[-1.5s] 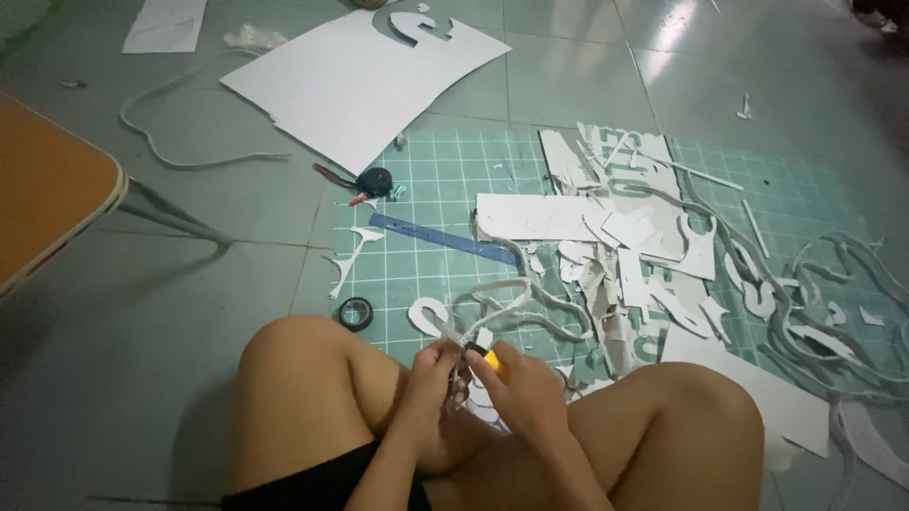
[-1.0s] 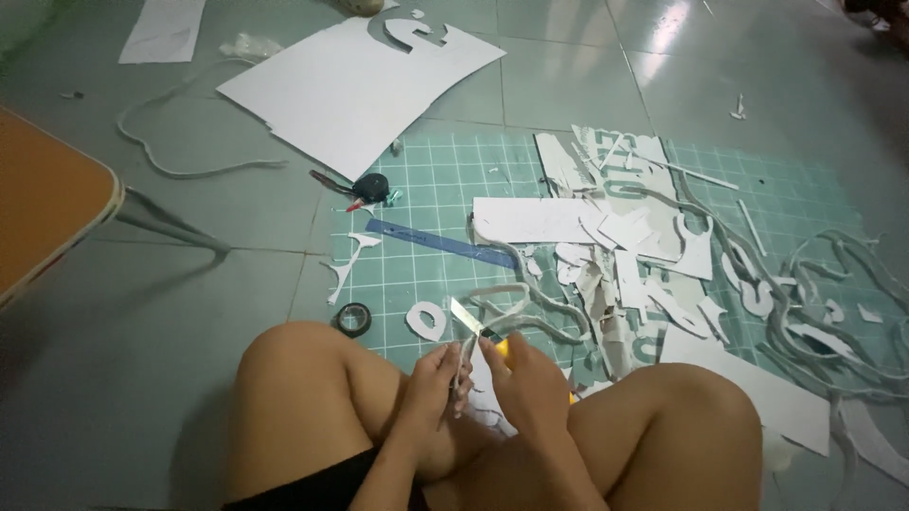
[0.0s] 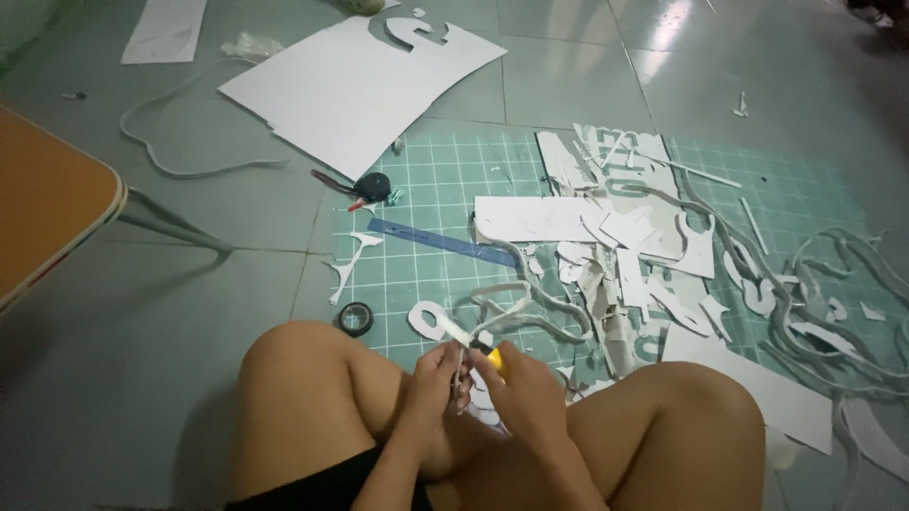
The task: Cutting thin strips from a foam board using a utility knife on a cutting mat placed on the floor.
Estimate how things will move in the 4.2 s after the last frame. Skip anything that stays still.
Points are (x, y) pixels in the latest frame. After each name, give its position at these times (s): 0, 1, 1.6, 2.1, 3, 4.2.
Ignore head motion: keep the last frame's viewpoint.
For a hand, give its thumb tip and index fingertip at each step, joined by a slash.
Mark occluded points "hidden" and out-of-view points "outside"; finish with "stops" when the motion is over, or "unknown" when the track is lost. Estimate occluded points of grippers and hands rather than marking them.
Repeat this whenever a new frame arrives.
yellow and black utility knife: (489, 355) (492, 356) (498, 353) (497, 352) (517, 341) (540, 351)
thin curved white foam strip: (464, 346) (470, 352) (472, 345) (471, 344) (467, 347) (491, 381)
left hand: (456, 346)/(465, 362) (461, 348)/(473, 366) (461, 346)/(471, 368) (461, 345)/(472, 366) (457, 345)/(469, 363) (487, 373)/(494, 399)
right hand: (477, 360)/(500, 375) (480, 358)/(505, 380) (487, 354)/(508, 372) (486, 354)/(510, 379) (506, 337)/(519, 372) (526, 332)/(523, 345)

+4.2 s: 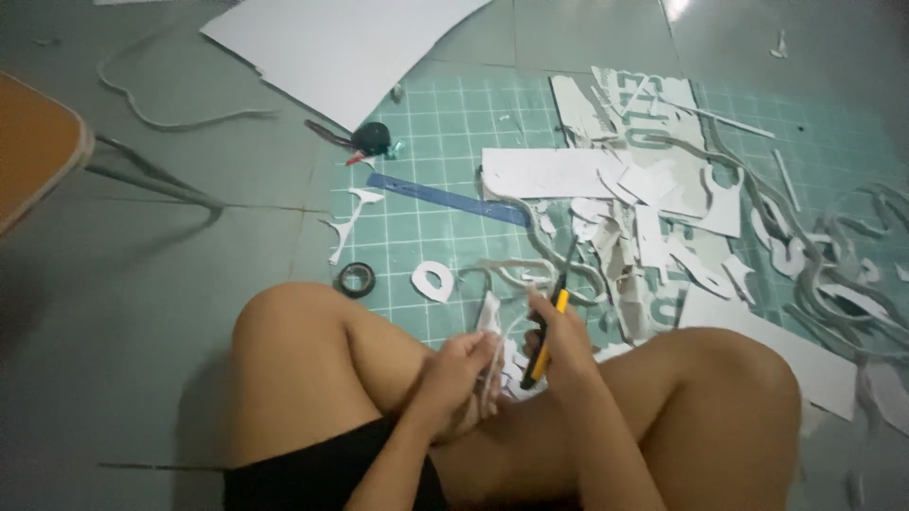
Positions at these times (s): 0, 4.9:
yellow and black utility knife: (552, 315) (661, 272)
thin curved white foam strip: (500, 345) (612, 258)
left hand: (496, 336)/(503, 363) (510, 297)/(530, 298)
right hand: (538, 295)/(535, 308) (601, 269)/(598, 221)

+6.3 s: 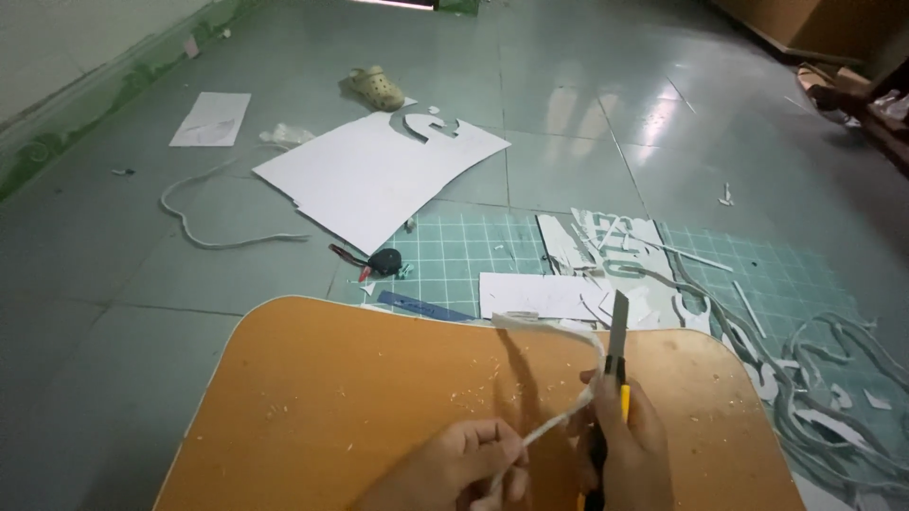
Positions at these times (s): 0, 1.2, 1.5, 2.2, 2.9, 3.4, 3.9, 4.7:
yellow and black utility knife: (614, 390) (549, 422) (551, 423) (554, 412) (570, 408) (554, 416) (551, 407) (574, 391)
thin curved white foam strip: (547, 427) (502, 423) (501, 424) (507, 421) (506, 413) (502, 410) (502, 406) (507, 404)
left hand: (514, 440)/(520, 465) (490, 420)/(503, 439) (496, 414)/(507, 427) (499, 410)/(504, 413) (491, 404)/(504, 414) (487, 403)/(506, 428) (491, 393)/(514, 427) (477, 388)/(518, 436)
right hand: (610, 379)/(585, 380) (535, 433)/(544, 419) (533, 432)/(543, 423) (537, 418)/(544, 416) (556, 412)/(555, 402) (535, 426)/(544, 413) (530, 418)/(546, 395) (561, 397)/(567, 388)

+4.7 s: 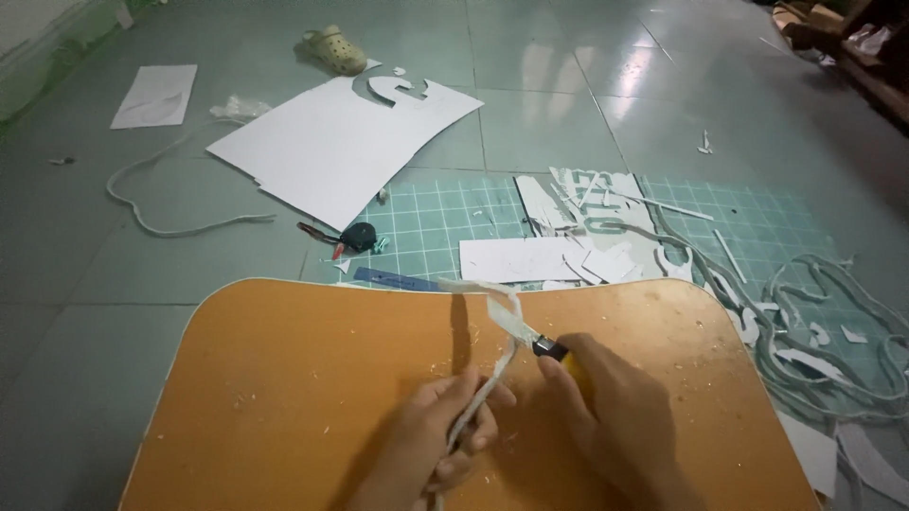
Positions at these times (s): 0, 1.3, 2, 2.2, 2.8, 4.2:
yellow and black utility knife: (562, 358) (567, 362) (538, 397) (535, 394) (541, 390) (550, 374)
thin curved white foam strip: (494, 376) (493, 381) (485, 404) (490, 401) (492, 394) (497, 381)
left hand: (461, 362)/(507, 409) (459, 366)/(513, 412) (479, 396)/(495, 404) (483, 391)/(502, 398) (493, 395)/(493, 389) (487, 385)/(503, 393)
right hand: (549, 365)/(555, 355) (554, 366)/(559, 357) (520, 409)/(526, 386) (518, 406)/(525, 392) (525, 401)/(527, 387) (536, 378)/(537, 365)

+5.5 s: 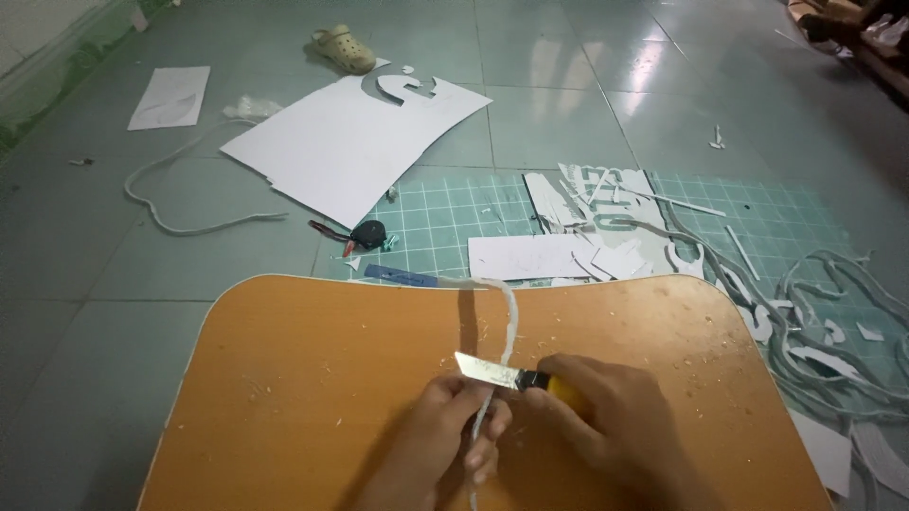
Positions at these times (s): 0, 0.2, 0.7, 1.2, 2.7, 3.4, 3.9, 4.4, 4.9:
right hand: (532, 397)/(537, 385) (532, 393)/(535, 373) (530, 392)/(536, 382) (527, 385)/(534, 366) (529, 387)/(531, 368) (521, 385)/(524, 372) (534, 378)/(541, 368) (534, 387)/(542, 368) (534, 388)/(541, 362)

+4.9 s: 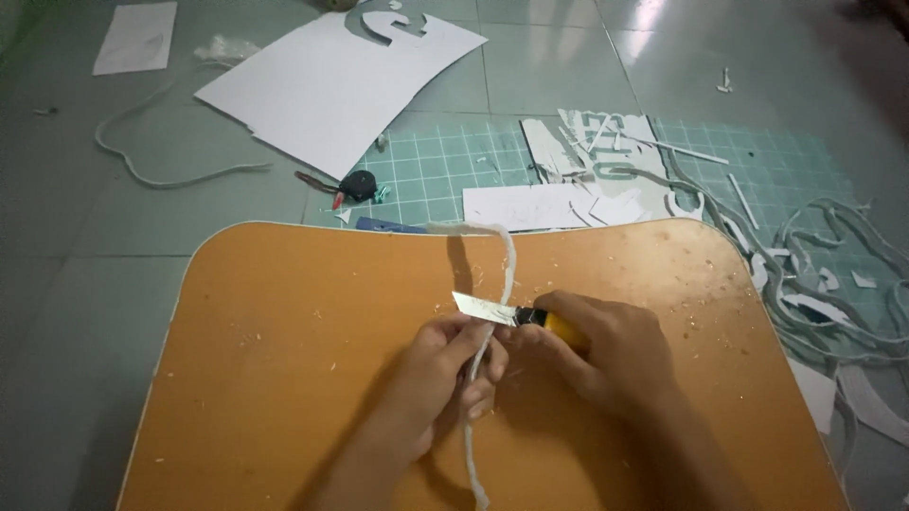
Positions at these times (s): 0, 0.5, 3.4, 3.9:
yellow and black utility knife: (547, 321) (576, 296) (613, 363) (592, 316)
thin curved white foam strip: (490, 331) (494, 324) (494, 318) (500, 315)
right hand: (532, 336)/(539, 310) (562, 310)/(562, 293) (609, 400)/(642, 366) (584, 331)/(574, 321)

